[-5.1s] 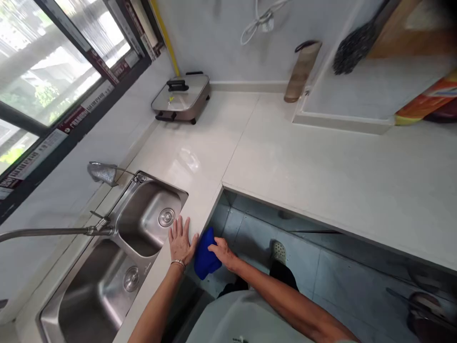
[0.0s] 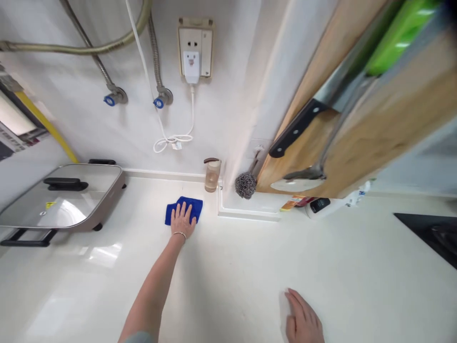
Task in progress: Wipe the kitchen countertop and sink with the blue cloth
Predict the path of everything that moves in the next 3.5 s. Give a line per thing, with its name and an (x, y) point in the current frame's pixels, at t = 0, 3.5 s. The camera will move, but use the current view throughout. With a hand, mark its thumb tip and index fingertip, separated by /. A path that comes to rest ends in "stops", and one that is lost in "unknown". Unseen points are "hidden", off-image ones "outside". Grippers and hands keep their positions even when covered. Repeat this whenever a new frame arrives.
blue cloth: (184, 211) (205, 308)
left hand: (194, 218)/(191, 205) (203, 327)/(210, 298)
right hand: (293, 318)/(288, 295) (310, 330)/(298, 302)

